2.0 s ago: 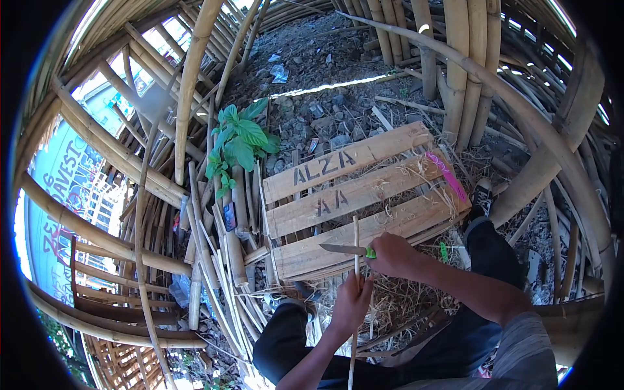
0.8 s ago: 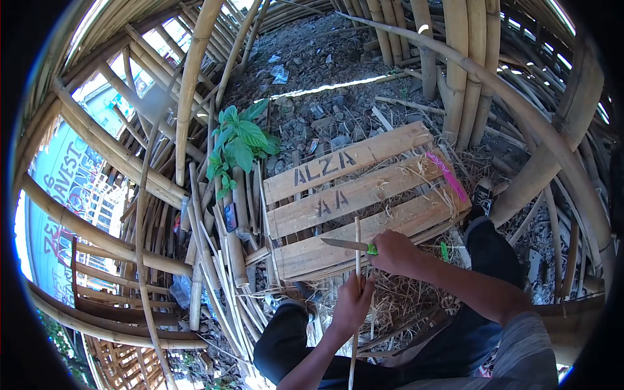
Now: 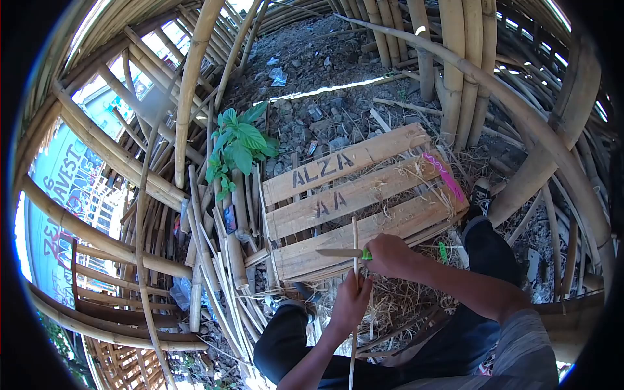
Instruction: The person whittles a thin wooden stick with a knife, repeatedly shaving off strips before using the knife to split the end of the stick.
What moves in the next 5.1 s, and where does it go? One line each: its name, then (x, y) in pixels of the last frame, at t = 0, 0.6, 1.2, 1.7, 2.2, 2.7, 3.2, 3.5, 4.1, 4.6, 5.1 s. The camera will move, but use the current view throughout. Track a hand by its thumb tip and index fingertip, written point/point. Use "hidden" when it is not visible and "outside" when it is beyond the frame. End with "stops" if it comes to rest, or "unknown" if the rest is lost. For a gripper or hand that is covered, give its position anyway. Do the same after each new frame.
knife with green handle: (353, 253) (351, 258) (358, 234) (353, 247) (348, 269) (352, 260) (350, 265) (358, 242) (354, 251) (358, 239) (351, 258)
right hand: (366, 262)/(374, 255) (370, 260)/(378, 257) (370, 247)/(380, 244) (368, 253)/(377, 250) (366, 270)/(375, 264) (370, 264)/(378, 257) (367, 269)/(375, 262) (370, 250)/(381, 245) (365, 260)/(377, 255) (371, 248)/(382, 244) (365, 260)/(376, 256)

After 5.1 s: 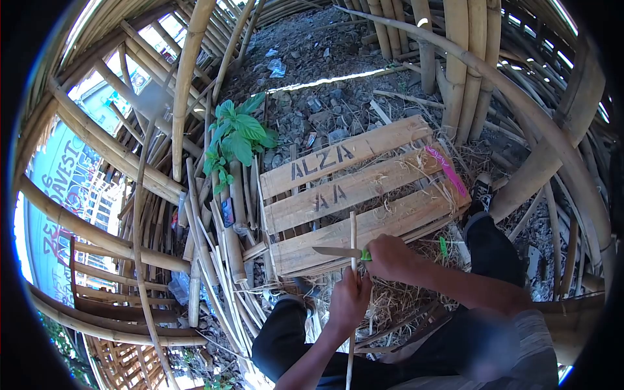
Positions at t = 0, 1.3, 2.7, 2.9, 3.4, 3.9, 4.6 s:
knife with green handle: (351, 253) (362, 221) (379, 194) (401, 171) (426, 153) (386, 191) (418, 153)
thin bamboo stick: (354, 299) (356, 303) (363, 294) (376, 285) (395, 264) (377, 258) (362, 240)
left hand: (368, 275)/(357, 282) (371, 275)/(359, 286) (371, 267)/(372, 282) (386, 274)/(384, 284) (395, 293)/(397, 294) (376, 275)/(386, 278) (363, 260)/(370, 256)
right hand: (366, 255)/(377, 252) (371, 234)/(381, 235) (368, 219)/(371, 223) (384, 192)/(390, 198) (408, 165)/(413, 176) (375, 212)/(375, 222) (409, 161)/(406, 168)

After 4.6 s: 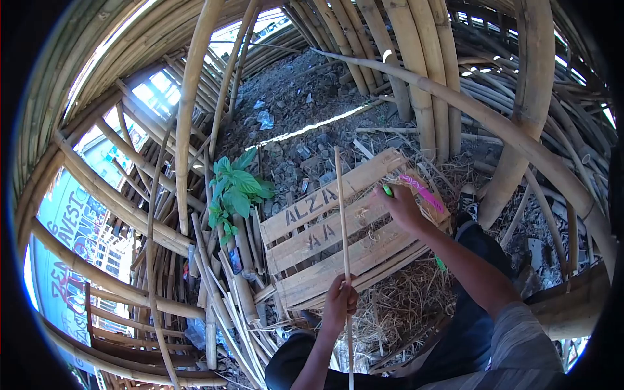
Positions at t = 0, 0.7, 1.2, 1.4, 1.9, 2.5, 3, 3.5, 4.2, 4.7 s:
knife with green handle: (384, 184) (371, 223) (381, 239) (374, 233) (367, 220) (359, 269) (360, 274) (352, 282) (354, 250) (353, 259)
thin bamboo stick: (347, 266) (255, 258) (288, 230) (332, 223) (343, 194) (341, 223) (345, 219) (346, 213) (343, 220) (338, 218)
left hand: (350, 283)/(357, 279) (321, 245)/(323, 250) (318, 254)/(319, 247) (352, 278)/(361, 278) (387, 290)/(397, 291) (361, 290)/(366, 295) (357, 291)/(358, 304) (350, 290)/(349, 301) (350, 289)/(357, 294) (347, 287)/(350, 300)
right hand: (377, 194)/(377, 200) (379, 234)/(388, 230) (385, 250)/(394, 256) (376, 248)/(381, 257) (360, 226)/(358, 238) (371, 276)/(379, 271) (369, 281)/(377, 278) (366, 287)/(374, 282) (349, 263)/(354, 276) (354, 265)/(363, 269)

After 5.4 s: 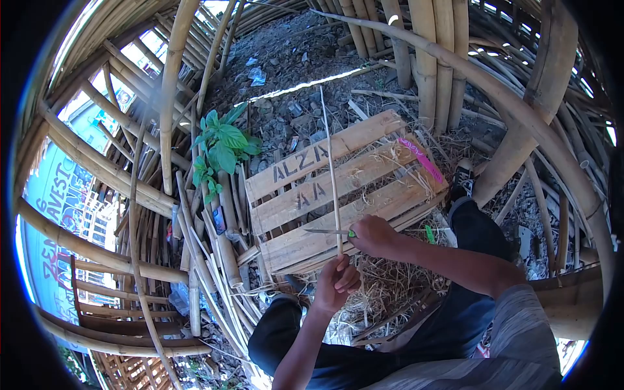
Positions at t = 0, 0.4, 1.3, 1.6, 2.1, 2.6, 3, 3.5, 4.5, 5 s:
knife with green handle: (339, 232) (346, 223) (342, 232) (340, 237) (341, 232) (338, 234) (334, 249) (336, 253) (340, 234) (341, 243)
thin bamboo stick: (331, 174) (332, 176) (326, 177) (329, 184) (331, 174) (336, 172) (335, 172) (335, 172) (322, 182) (321, 179)
left hand: (338, 255)/(339, 270) (347, 258)/(347, 274) (348, 262)/(350, 276) (348, 268)/(349, 282) (339, 254)/(350, 262) (335, 254)/(336, 270) (334, 254)/(335, 269) (338, 257)/(340, 273) (342, 260)/(345, 274) (343, 257)/(348, 267)
right hand: (351, 241)/(360, 238) (356, 233)/(366, 231) (358, 235)/(363, 232) (356, 236)/(361, 234) (354, 238)/(362, 235) (353, 242)/(362, 238) (354, 255)/(362, 249) (357, 249)/(365, 245) (359, 235)/(366, 233) (356, 254)/(370, 255)

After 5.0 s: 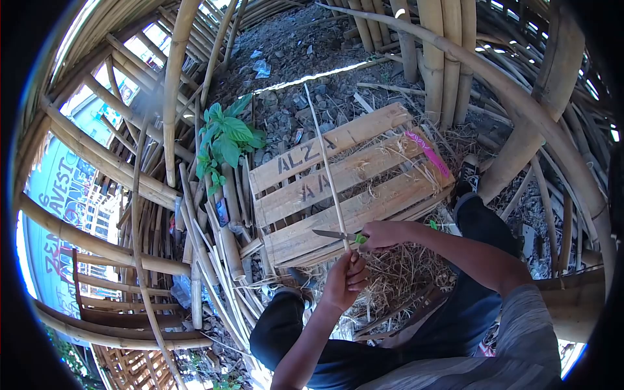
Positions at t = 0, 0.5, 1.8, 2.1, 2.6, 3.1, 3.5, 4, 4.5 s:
knife with green handle: (346, 236) (344, 236) (347, 246) (347, 244) (349, 244) (343, 234) (346, 244) (346, 257) (342, 237)
left hand: (348, 250)/(353, 261) (344, 251)/(348, 264) (355, 259)/(354, 268) (351, 259)/(349, 270) (356, 258)/(355, 269) (346, 251)/(346, 262) (347, 252)/(347, 262) (356, 261)/(352, 270) (354, 258)/(350, 269)
right hand: (362, 248)/(375, 249) (363, 240)/(368, 233) (364, 252)/(371, 248) (362, 252)/(368, 248) (367, 247)/(372, 243) (361, 226)/(363, 224) (363, 249)/(368, 241) (362, 257)/(370, 251) (363, 240)/(368, 235)

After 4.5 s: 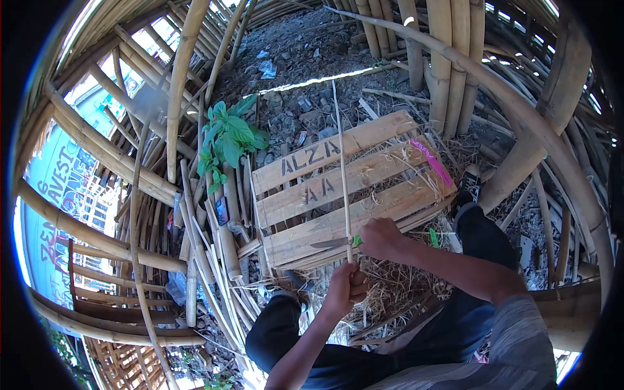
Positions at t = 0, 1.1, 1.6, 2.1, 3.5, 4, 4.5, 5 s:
knife with green handle: (344, 242) (350, 242) (355, 253) (346, 240) (353, 242) (351, 242) (351, 260) (350, 261)
right hand: (365, 246)/(370, 240) (369, 248)/(375, 243) (369, 261)/(377, 256) (366, 243)/(370, 236) (367, 259)/(378, 258) (370, 245)/(375, 241) (363, 267)/(372, 263) (365, 267)/(374, 263)

